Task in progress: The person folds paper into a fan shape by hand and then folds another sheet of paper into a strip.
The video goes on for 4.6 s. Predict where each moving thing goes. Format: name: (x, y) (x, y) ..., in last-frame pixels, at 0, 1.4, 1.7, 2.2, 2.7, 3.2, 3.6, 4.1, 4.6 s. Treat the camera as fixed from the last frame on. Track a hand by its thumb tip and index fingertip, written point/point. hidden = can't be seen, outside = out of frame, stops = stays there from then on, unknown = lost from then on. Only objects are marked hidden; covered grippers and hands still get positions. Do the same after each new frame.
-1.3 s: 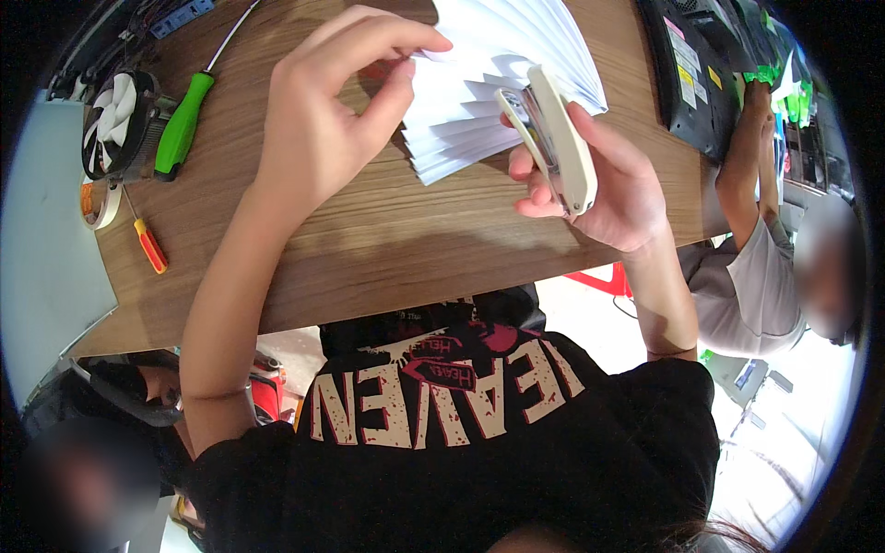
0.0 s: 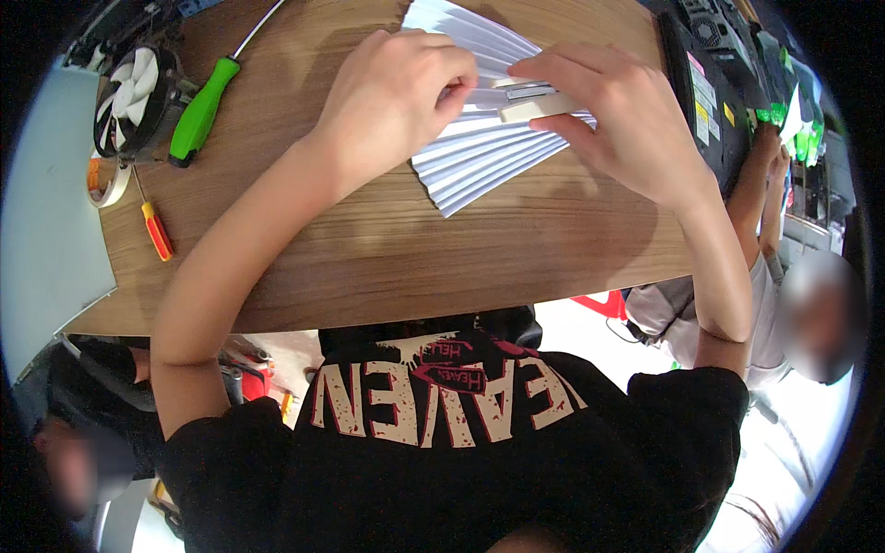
white pleated paper fan: (484, 124) (484, 145) (481, 141) (494, 124) (495, 140) stops
cream stapler: (542, 101) (518, 97) (511, 95) (607, 92) (539, 102) (543, 97) (533, 106) (542, 110) (536, 113)
left hand: (458, 88)/(457, 80) (470, 89)/(463, 58) (452, 69)/(448, 50) (468, 96)/(466, 88) (463, 106)/(467, 97) (470, 114)/(469, 104) (476, 120)/(467, 106) (469, 113)/(468, 111) (478, 113)/(470, 107)
right hand: (551, 119)/(522, 73) (526, 108)/(513, 81) (517, 112)/(497, 80) (604, 116)/(578, 70) (545, 121)/(510, 84) (549, 119)/(509, 82) (548, 125)/(505, 85) (558, 118)/(524, 89) (558, 119)/(521, 89)

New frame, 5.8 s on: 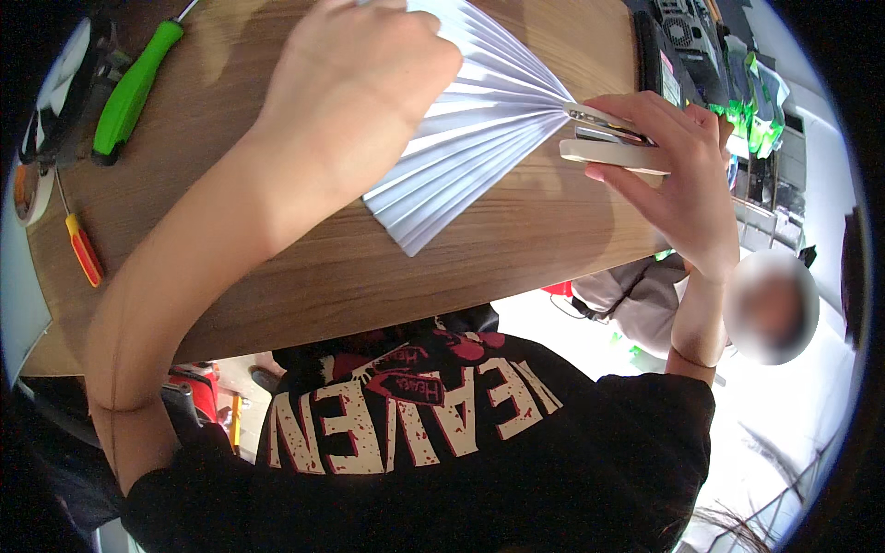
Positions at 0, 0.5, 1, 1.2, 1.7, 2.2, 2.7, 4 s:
white pleated paper fan: (456, 122) (480, 119) (477, 118) (482, 117) (450, 71) (458, 80) (423, 104) (403, 119)
cream stapler: (615, 141) (612, 128) (616, 127) (632, 147) (653, 185) (639, 154) (538, 102) (513, 86)
left hand: (419, 89)/(414, 76) (465, 87)/(463, 78) (467, 83)/(474, 71) (480, 86)/(479, 76) (433, 49)/(434, 43) (451, 63)/(456, 57) (464, 78)/(462, 68) (461, 65)/(487, 34)
right hand: (599, 167)/(595, 110) (596, 155)/(595, 102) (595, 146)/(601, 101) (611, 160)/(624, 122) (639, 189)/(658, 160) (622, 168)/(637, 135) (544, 121)/(539, 80) (527, 97)/(512, 72)

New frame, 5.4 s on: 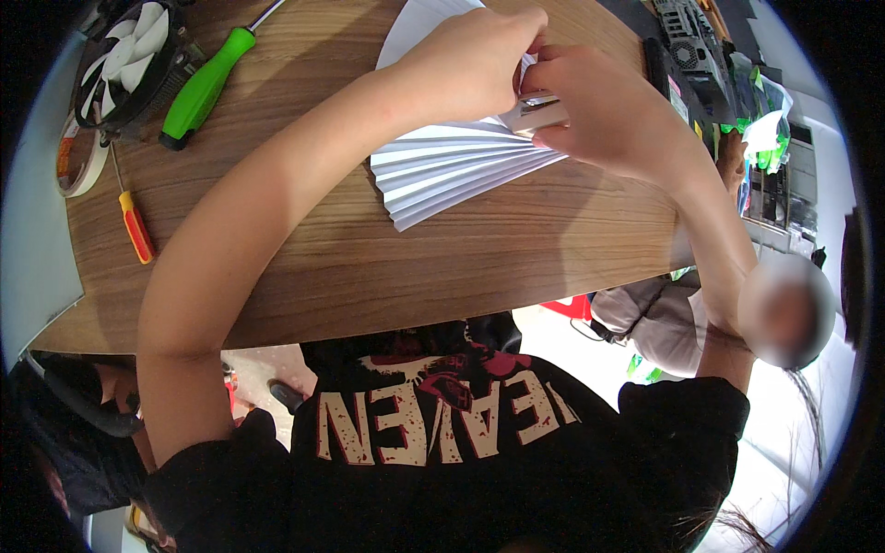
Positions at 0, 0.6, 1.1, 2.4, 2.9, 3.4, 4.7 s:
white pleated paper fan: (456, 138) (464, 144) (472, 119) (550, 89) hidden hidden (760, 54)
cream stapler: (536, 113) (543, 112) (694, 121) (636, 18) (638, 28) stops
left hand: (523, 87)/(526, 52) (528, 94)/(537, 74) (508, 95)/(512, 87) (477, 123)/(480, 44) outside unknown
right hand: (547, 124)/(539, 99) (548, 123)/(548, 105) (682, 125)/(689, 108) (629, 3)/outside outside unknown

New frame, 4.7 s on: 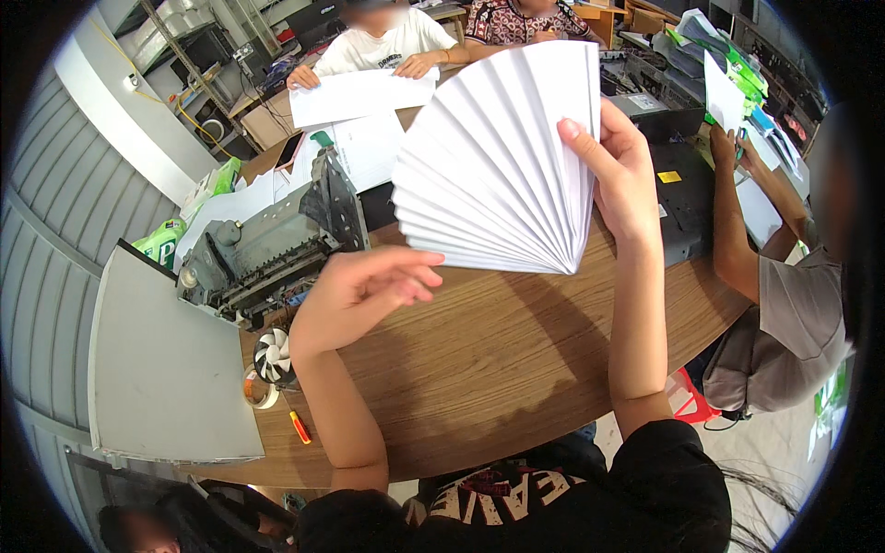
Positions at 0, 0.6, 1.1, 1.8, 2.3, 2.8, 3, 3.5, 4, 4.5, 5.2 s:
white pleated paper fan: (505, 166) (449, 257) (447, 247) (396, 194) (455, 136) (491, 122) (569, 111) hidden hidden (738, 388) (663, 260)
left hand: (406, 273)/(426, 265) (385, 230)/(389, 226) (381, 229)/(387, 226) (253, 228)/(297, 191) (417, 239)/(389, 191) (474, 240)/(470, 219) (528, 283)/(531, 244) (542, 303)/(546, 300) stops
right hand: (560, 120)/(554, 106) (483, 200)/(466, 166) (495, 158)/(493, 149) (502, 153)/(491, 147) (587, 111)/(558, 100) (633, 112)/(599, 91) (676, 116)/(668, 115) unknown

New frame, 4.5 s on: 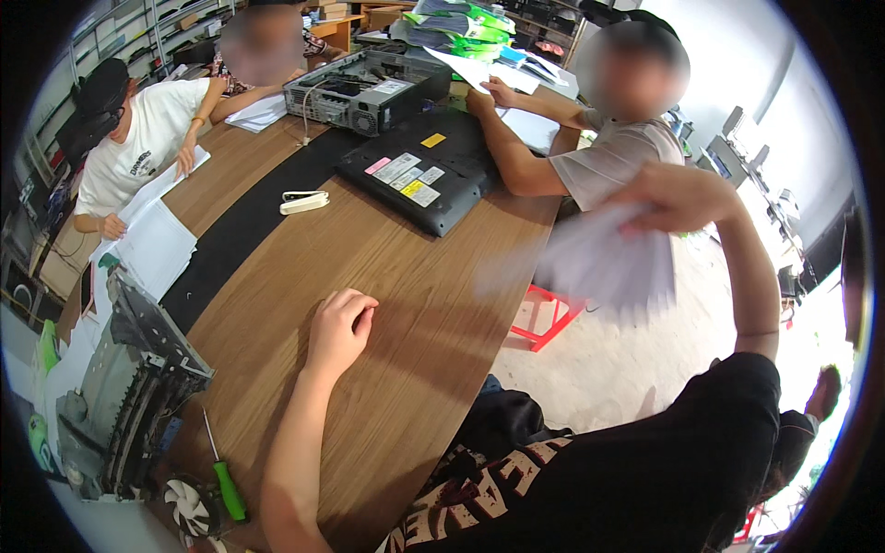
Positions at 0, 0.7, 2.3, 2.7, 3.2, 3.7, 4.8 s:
white pleated paper fan: (602, 263) (465, 209) (571, 218) (412, 288) (336, 376) (315, 380) (310, 375)
printed white paper sheet: hidden hidden hidden hidden (159, 254) (159, 254) (130, 275)
left hand: (375, 307)/(377, 303) (374, 311)/(376, 306) (367, 311)/(370, 306) (357, 318)/(358, 303) (245, 417)/(243, 393) (369, 461)/(368, 434) (367, 453)/(360, 437)
right hand: (667, 152)/(650, 129) (517, 182)/(512, 180) (698, 199)/(700, 180) (523, 258)/(505, 228) (378, 322)/(370, 302) (399, 369)/(387, 361) (192, 265)/(178, 256)

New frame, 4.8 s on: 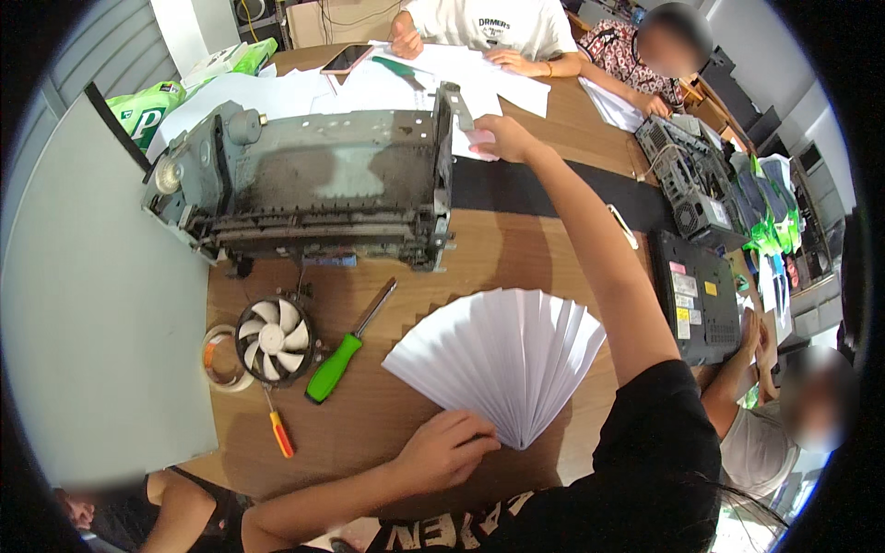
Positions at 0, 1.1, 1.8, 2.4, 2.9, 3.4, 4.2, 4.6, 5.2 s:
white pleated paper fan: (501, 357) (501, 357) (501, 357) (501, 357) (501, 357) (501, 357) (501, 357) (458, 365) (437, 336)
printed white paper sheet: (415, 94) (388, 69) (413, 63) (487, 66) (559, 94) (749, 243) (612, 472) (580, 387) (600, 420)
left hand: (477, 453)/(495, 442) (469, 452)/(488, 435) (474, 451)/(489, 435) (474, 434)/(489, 431) (476, 429)/(486, 426) (500, 435)/(507, 361) (566, 490)/(588, 412) (528, 450)/(537, 433) (453, 448)/(469, 436)
right hand: (474, 150)/(468, 129) (461, 71)/(459, 65) outside (591, 1)/outside unknown

